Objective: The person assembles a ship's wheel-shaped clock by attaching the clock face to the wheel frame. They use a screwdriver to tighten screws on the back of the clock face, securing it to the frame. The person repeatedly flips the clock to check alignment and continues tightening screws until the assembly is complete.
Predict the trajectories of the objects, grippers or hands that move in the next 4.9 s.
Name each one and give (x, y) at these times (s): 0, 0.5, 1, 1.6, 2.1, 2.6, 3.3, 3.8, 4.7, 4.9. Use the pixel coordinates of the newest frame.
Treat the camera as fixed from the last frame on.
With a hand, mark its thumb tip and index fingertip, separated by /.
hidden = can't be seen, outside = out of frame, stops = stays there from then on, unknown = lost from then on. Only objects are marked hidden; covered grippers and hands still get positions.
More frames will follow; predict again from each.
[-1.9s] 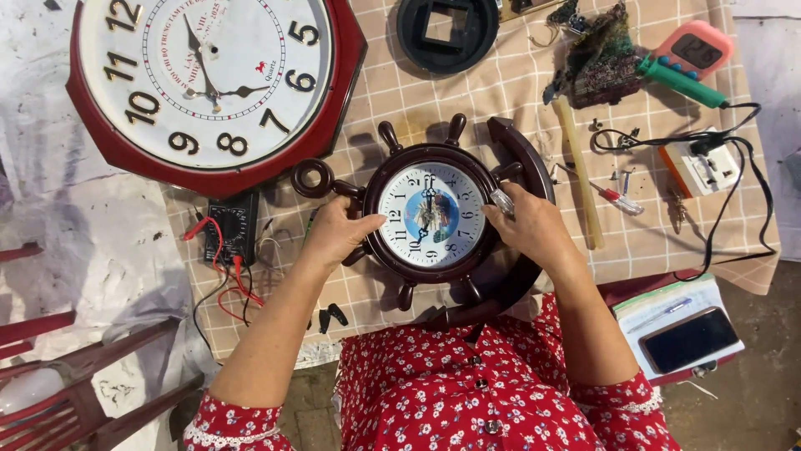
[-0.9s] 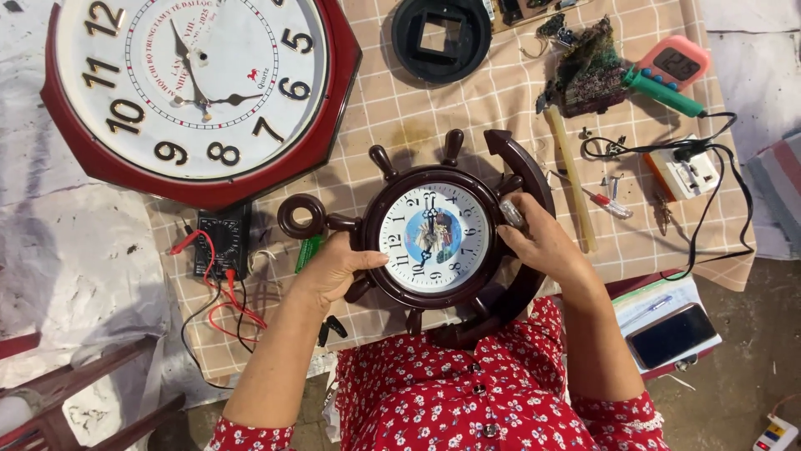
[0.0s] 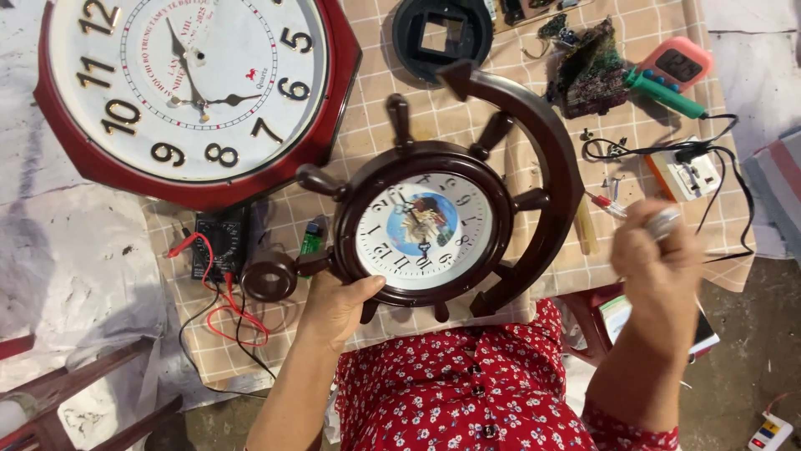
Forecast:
ship's wheel clock with anchor frame: (425, 225) (406, 208) (443, 220) (443, 224) (445, 218) (454, 222) (466, 225) (474, 228) (445, 229) (449, 228)
clear-handled yellow screwdriver: (661, 223) (637, 247) (675, 270) (550, 261) (533, 266) (529, 267) (530, 264) (530, 266) (489, 305) (497, 303)
left hand: (384, 281)/(376, 240) (369, 278)/(353, 227) (431, 265)/(450, 266) (382, 258)/(386, 229) (472, 295)/(481, 245) (463, 298)/(479, 253) (512, 245)/(522, 236) (462, 205)/(482, 181) (414, 215)/(408, 183) (437, 223)/(447, 214)
right hand: (631, 236)/(626, 243) (608, 243)/(601, 235) (644, 258)/(639, 255) (539, 268)/(533, 242) (521, 273)/(518, 241) (525, 276)/(522, 243) (533, 275)/(525, 242) (532, 281)/(523, 245) (507, 308)/(503, 266) (505, 316)/(506, 270)

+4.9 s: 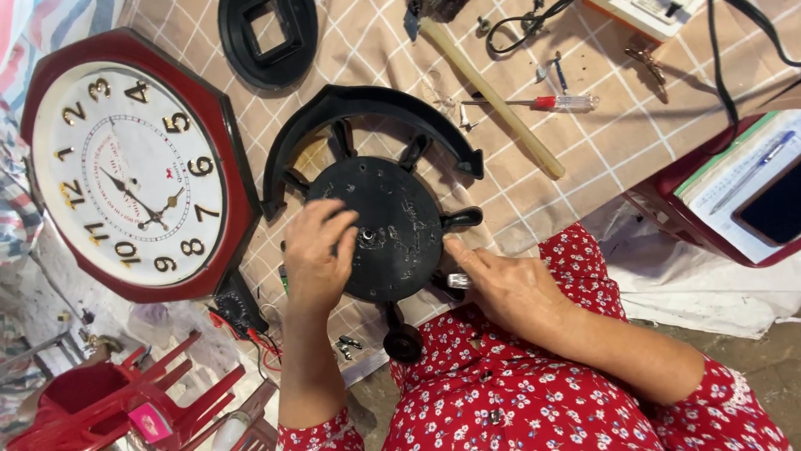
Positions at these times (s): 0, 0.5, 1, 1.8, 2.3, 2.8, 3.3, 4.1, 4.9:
ship's wheel clock with anchor frame: (370, 227) (373, 226) (377, 224) (372, 225) (366, 227) (360, 230) (350, 237) (315, 265) (311, 274)
clear-handled yellow screwdriver: (458, 281) (459, 295) (455, 314) (476, 282) (445, 266) (403, 302) (399, 300) (453, 24) (389, 151)
left hand: (354, 230)/(357, 217) (331, 190)/(318, 174) (346, 192)/(344, 188) (367, 234)/(351, 206) (320, 251)/(297, 229) (371, 317)/(363, 317) (399, 326)/(401, 309) (348, 345)/(366, 294) (357, 347)/(369, 331)
right hand: (478, 288)/(451, 242) (482, 291)/(451, 256) (473, 317)/(438, 277) (490, 279)/(456, 237) (454, 270)/(433, 242) (411, 301)/(394, 292) (410, 299)/(393, 273) (468, 10)/(472, 19) (362, 265)/(339, 257)

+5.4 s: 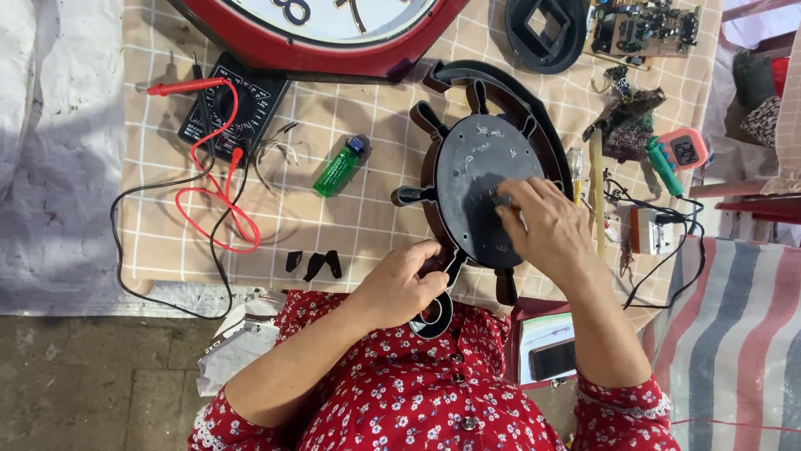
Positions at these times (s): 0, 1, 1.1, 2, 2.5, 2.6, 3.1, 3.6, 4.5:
left hand: (445, 274)/(440, 252) (458, 285)/(462, 267) (455, 285)/(460, 266) (442, 292)/(431, 290) (435, 288)/(427, 293) (433, 288)/(426, 296) (434, 286)/(419, 290) (437, 272)/(443, 242) (461, 277)/(442, 280)
right hand: (503, 209)/(501, 196) (489, 257)/(472, 232) (490, 259)/(470, 233) (494, 120)/(486, 107) (514, 110)/(502, 109) (513, 108)/(501, 109) (507, 103)/(496, 115) (530, 124)/(520, 138) (498, 247)/(497, 232)

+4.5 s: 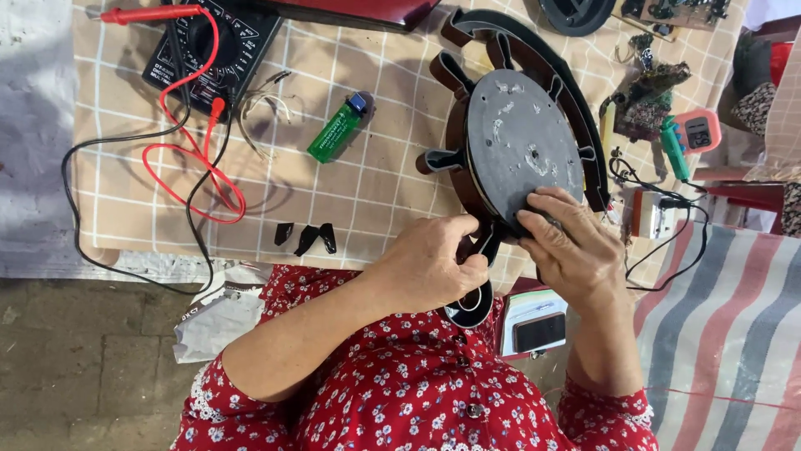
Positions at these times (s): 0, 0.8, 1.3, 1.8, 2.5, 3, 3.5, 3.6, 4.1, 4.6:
ship's wheel clock with anchor frame: (523, 150) (518, 150) (528, 147) (552, 152) (602, 172) (567, 176) (495, 161) (501, 161) (467, 154) (492, 163)
left hand: (481, 265)/(459, 267) (482, 262)/(463, 266) (490, 257)/(487, 218) (521, 286)/(503, 229) (545, 334)/(537, 277) (511, 313)/(505, 281) (460, 262)/(423, 227) (465, 242)/(440, 240) (436, 216)/(417, 204) (463, 223)/(451, 265)
right hand: (520, 233)/(519, 215) (529, 232)/(525, 210) (547, 237)/(535, 201) (548, 222)/(550, 191) (629, 227)/(627, 204) (647, 252)/(652, 236) (588, 244)/(589, 227) (596, 247)/(595, 231) (604, 222)/(612, 205) (680, 221)/(673, 219)

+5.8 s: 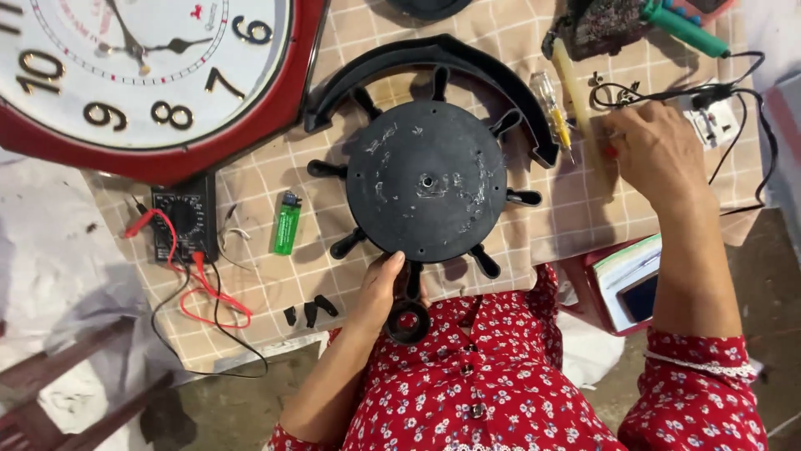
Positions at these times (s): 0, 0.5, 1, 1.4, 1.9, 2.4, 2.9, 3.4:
left hand: (400, 251)/(417, 235) (398, 249)/(427, 300) (406, 255)/(435, 239) (408, 257)/(427, 280) (413, 262)/(410, 237) (415, 264)/(436, 239) (417, 265)/(435, 236) (405, 265)/(393, 289)
right hand: (622, 138)/(608, 118) (628, 137)/(610, 133) (488, 237)/(481, 246) (466, 256)/(457, 237) (454, 247)/(450, 221) (471, 228)/(447, 242) (451, 244)/(440, 241) (467, 223)/(460, 226)

